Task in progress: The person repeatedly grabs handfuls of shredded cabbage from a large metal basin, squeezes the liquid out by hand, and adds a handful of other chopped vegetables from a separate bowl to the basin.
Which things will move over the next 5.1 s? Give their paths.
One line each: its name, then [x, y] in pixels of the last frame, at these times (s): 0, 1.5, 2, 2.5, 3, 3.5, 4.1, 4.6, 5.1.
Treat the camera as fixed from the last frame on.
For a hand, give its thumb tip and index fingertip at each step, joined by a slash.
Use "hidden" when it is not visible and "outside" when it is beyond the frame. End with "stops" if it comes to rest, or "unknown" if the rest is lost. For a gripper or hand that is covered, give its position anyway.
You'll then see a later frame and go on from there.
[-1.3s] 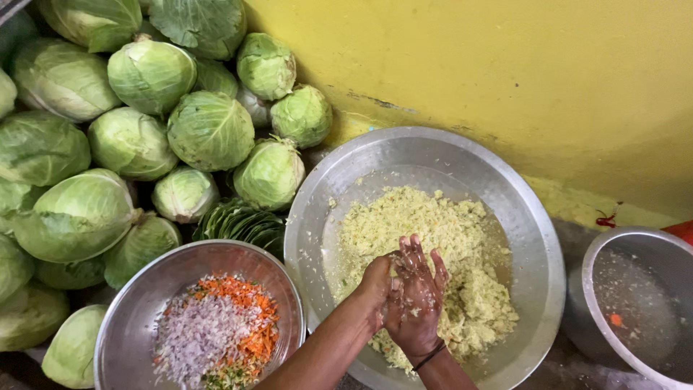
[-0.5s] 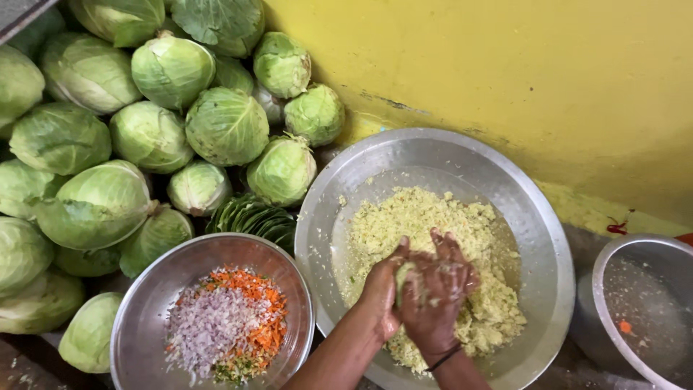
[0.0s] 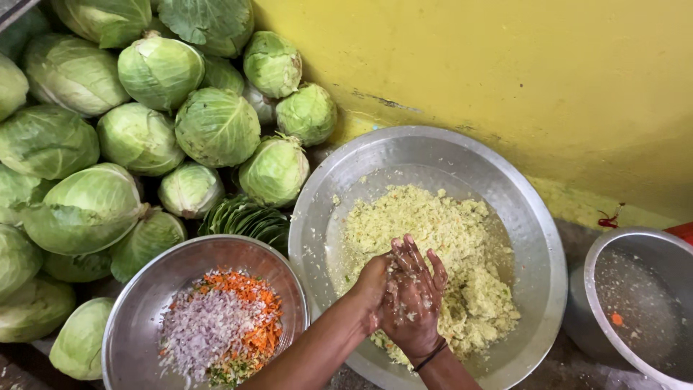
small squeezed lump of shredded cabbage: hidden hidden hidden [404, 269] [385, 277] hidden hidden hidden [260, 304]
left hand: [392, 260]/[415, 269] [402, 254]/[426, 260] [403, 252]/[425, 258] [401, 244]/[424, 258] [368, 230]/[402, 253] [385, 256]/[412, 267] [382, 256]/[405, 267] [377, 253]/[403, 258] [285, 288]/[281, 279]
right hand: [388, 281]/[388, 265] [404, 273]/[404, 251] [406, 279]/[395, 268] [412, 263]/[406, 243] [400, 264]/[392, 251] [381, 288]/[383, 260] [383, 291]/[381, 258] [385, 286]/[382, 255] [478, 264]/[488, 256]

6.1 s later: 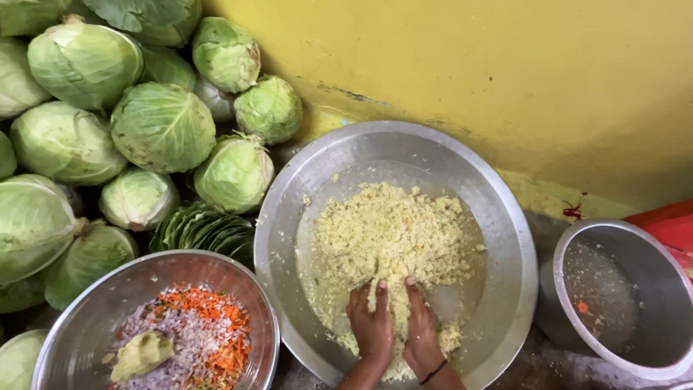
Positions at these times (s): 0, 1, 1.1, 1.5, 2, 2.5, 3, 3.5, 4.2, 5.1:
large handful of shredded cabbage: [397, 309] [410, 279] [410, 284] [361, 323] [384, 333] [385, 325] [385, 320] [391, 316] [372, 320] [399, 317]
left hand: [382, 284]/[369, 285] [412, 271]/[400, 260] [388, 257]/[373, 234] [350, 282]/[383, 285] [375, 302]/[391, 306] [376, 297]/[392, 303] [369, 296]/[384, 299] [370, 294]/[401, 299] [361, 298]/[380, 302] [386, 281]/[398, 294]
right hand: [411, 283]/[411, 283] [418, 290]/[416, 263] [452, 269]/[422, 260] [345, 332]/[363, 296] [371, 328]/[373, 312] [381, 322]/[384, 314] [380, 310]/[384, 301] [395, 300]/[391, 297] [365, 325]/[365, 308] [423, 293]/[415, 280]

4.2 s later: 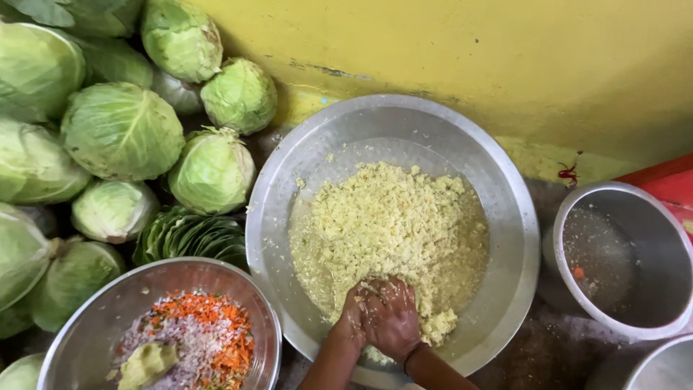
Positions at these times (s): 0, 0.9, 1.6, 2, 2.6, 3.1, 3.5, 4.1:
large handful of shredded cabbage: [374, 305] [400, 301] [524, 273] [504, 240] [509, 217] [448, 233] [468, 258] [475, 246]
left hand: [360, 283]/[380, 286] [385, 267]/[398, 277] [581, 327]/[596, 306] [570, 281]/[577, 259] [575, 244]/[574, 219] [419, 180]/[392, 165] [505, 265]/[508, 226] [505, 251]/[507, 204]
right hand: [367, 312]/[365, 295] [424, 275]/[415, 262] [537, 222]/[504, 213] [510, 186]/[496, 188] [529, 169]/[512, 165] [484, 181]/[430, 184] [471, 203]/[437, 193] [478, 192]/[450, 182]

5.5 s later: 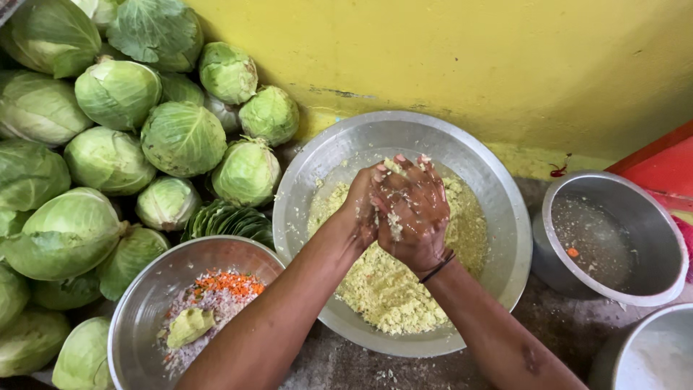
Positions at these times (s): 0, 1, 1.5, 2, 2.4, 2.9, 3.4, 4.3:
large handful of shredded cabbage: [392, 195] [385, 207] [380, 210] [384, 208] [390, 206] [380, 213] [373, 210] [375, 210]
left hand: [382, 166]/[405, 175] [375, 163]/[397, 179] [381, 174]/[393, 180] [371, 173]/[392, 180] [374, 161]/[399, 175] [370, 165]/[395, 183] [380, 168]/[391, 181] [366, 180]/[389, 178]
right hand: [384, 201]/[374, 192] [366, 214]/[370, 191] [376, 208]/[372, 192] [387, 190]/[386, 178] [366, 204]/[380, 173] [366, 217]/[368, 197] stops

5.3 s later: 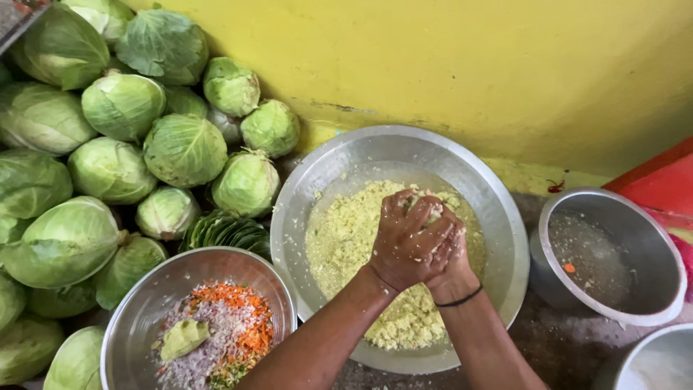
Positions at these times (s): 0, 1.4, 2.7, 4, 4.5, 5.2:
large handful of shredded cabbage: [431, 220] [448, 203] [445, 199] [425, 181] [421, 206] [417, 207]
left hand: [455, 234]/[450, 221] [474, 204]/[467, 196] [454, 193]/[461, 176] [420, 178]/[401, 139] [430, 191]/[424, 167] [427, 196]/[432, 163]
right hand: [442, 203]/[430, 204] [453, 186]/[438, 180] [457, 174]/[437, 166] [468, 158]/[470, 149] [429, 179]/[406, 172] [431, 179]/[415, 174]

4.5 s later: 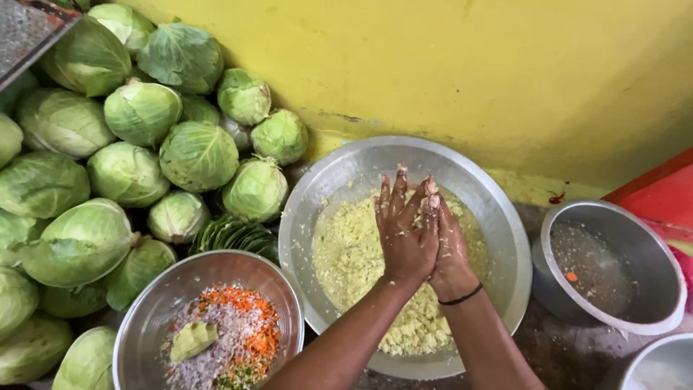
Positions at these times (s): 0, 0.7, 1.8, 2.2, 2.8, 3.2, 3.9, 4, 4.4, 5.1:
large handful of shredded cabbage: [427, 219] [423, 219] [397, 228] [392, 232] [398, 227] [399, 227] [379, 233] [378, 233] [394, 231] [433, 243]
left hand: [435, 204]/[430, 181] [433, 209]/[437, 178] [380, 194]/[401, 204] [389, 202]/[409, 204] [387, 203]/[404, 212] [375, 182]/[402, 197] [379, 202]/[398, 206] [379, 203]/[396, 206] [380, 202]/[394, 211] [442, 239]/[443, 211]
right hand: [434, 193]/[412, 186] [436, 193]/[420, 188] [380, 236]/[391, 206] [385, 233]/[384, 214] [420, 213]/[402, 202] [402, 211]/[407, 192] [372, 239]/[373, 219] [373, 240]/[374, 219] [395, 230]/[407, 203] [437, 223]/[421, 220]

